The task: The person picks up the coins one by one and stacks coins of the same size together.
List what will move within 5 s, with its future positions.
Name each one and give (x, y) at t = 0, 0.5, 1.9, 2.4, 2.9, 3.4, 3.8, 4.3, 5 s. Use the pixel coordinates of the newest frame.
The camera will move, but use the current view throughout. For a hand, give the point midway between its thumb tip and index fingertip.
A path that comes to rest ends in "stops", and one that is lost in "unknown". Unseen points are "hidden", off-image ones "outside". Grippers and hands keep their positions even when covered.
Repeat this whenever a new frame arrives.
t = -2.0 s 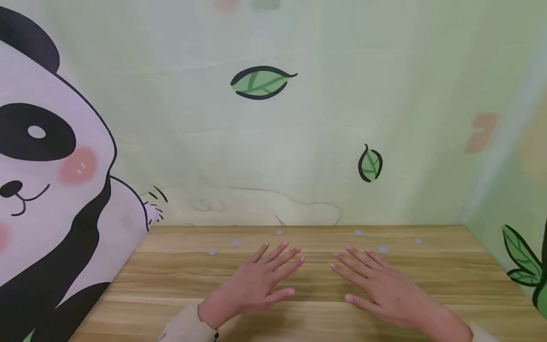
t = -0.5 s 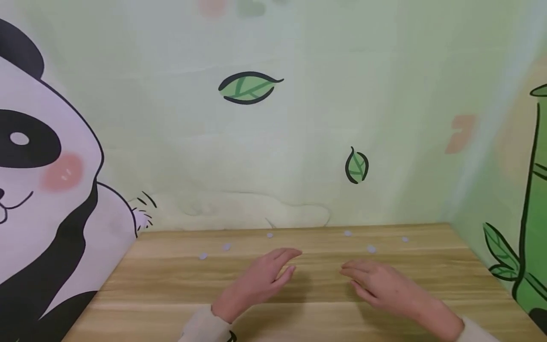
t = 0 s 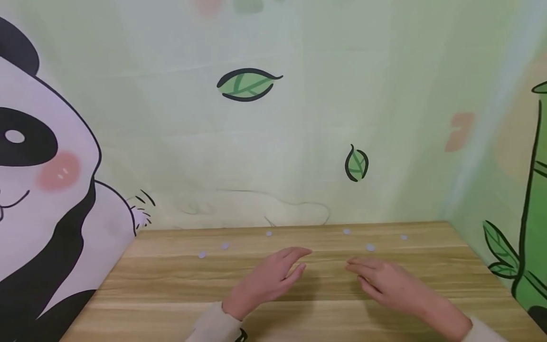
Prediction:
left hand: (303, 252) (316, 254) (330, 245) (338, 242) (342, 239) (345, 238) (351, 239) (353, 237) (356, 240)
right hand: (343, 264) (347, 260) (357, 252) (361, 246) (362, 241) (365, 236) (369, 238) (371, 238) (364, 241)

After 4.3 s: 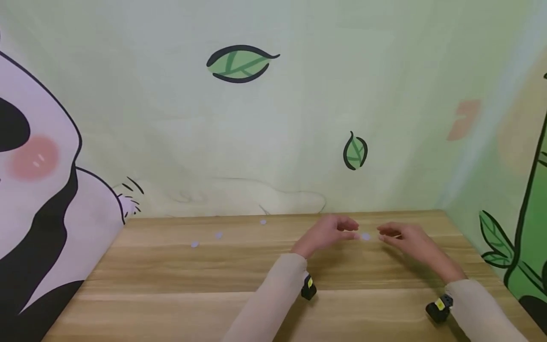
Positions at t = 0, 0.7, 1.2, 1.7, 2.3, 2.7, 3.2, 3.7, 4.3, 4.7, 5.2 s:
large silver coin: (365, 237) (365, 237) (366, 236) (366, 237) (365, 238) (365, 238) (365, 238) (363, 239) (357, 242) (352, 243) (340, 245)
left hand: (349, 228) (351, 229) (354, 231) (353, 232) (354, 232) (354, 232) (353, 233) (352, 233) (346, 236) (342, 236) (330, 238)
right hand: (367, 228) (360, 230) (359, 233) (358, 231) (357, 232) (357, 232) (356, 233) (355, 234) (349, 236) (345, 237) (333, 238)

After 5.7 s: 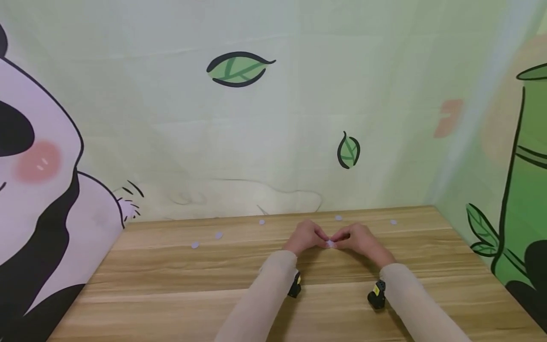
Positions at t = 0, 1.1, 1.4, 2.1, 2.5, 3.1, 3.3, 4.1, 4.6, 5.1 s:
large silver coin: (330, 243) (309, 256) (304, 259) stops
left hand: (322, 237) (302, 250) (298, 252) (298, 253) (297, 253) (296, 252) (296, 252) (291, 248) (243, 218) (220, 221)
right hand: (324, 237) (305, 249) (301, 251) stops

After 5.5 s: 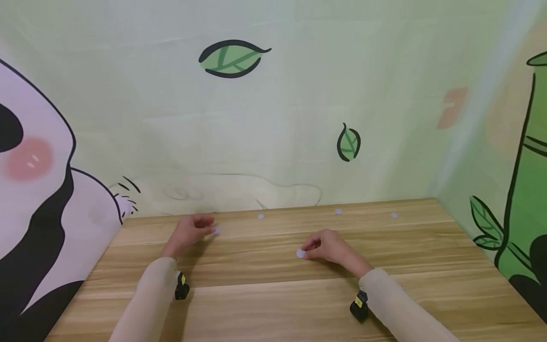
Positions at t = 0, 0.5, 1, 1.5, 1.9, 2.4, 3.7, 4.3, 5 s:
large silver coin: (217, 231) (217, 231) (218, 231) (218, 231) (218, 232) (219, 230) (234, 226) (239, 229) (257, 230)
left hand: (217, 220) (218, 223) (219, 225) (219, 226) (220, 227) (221, 226) (235, 223) (238, 226) (257, 227)

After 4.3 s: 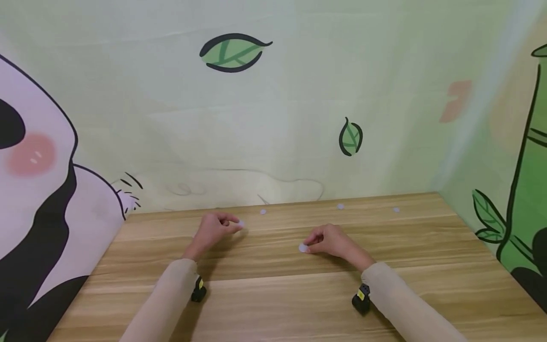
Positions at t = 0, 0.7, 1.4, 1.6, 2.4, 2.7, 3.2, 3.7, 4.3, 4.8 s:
large silver coin: (241, 224) (259, 225) (271, 229) (273, 229) (285, 234) (289, 234) (295, 238) (299, 241) (301, 243) (302, 245)
left hand: (240, 221) (259, 222) (267, 226) (270, 227) (281, 230) (285, 230) (291, 234) (294, 236) (296, 238) (297, 241)

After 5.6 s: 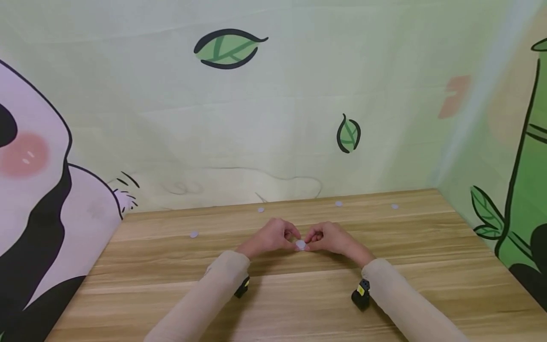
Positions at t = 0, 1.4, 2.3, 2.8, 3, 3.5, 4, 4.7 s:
right hand: (300, 239) (301, 240) (301, 240) (312, 230) (323, 219) (332, 206) (334, 203) (335, 202)

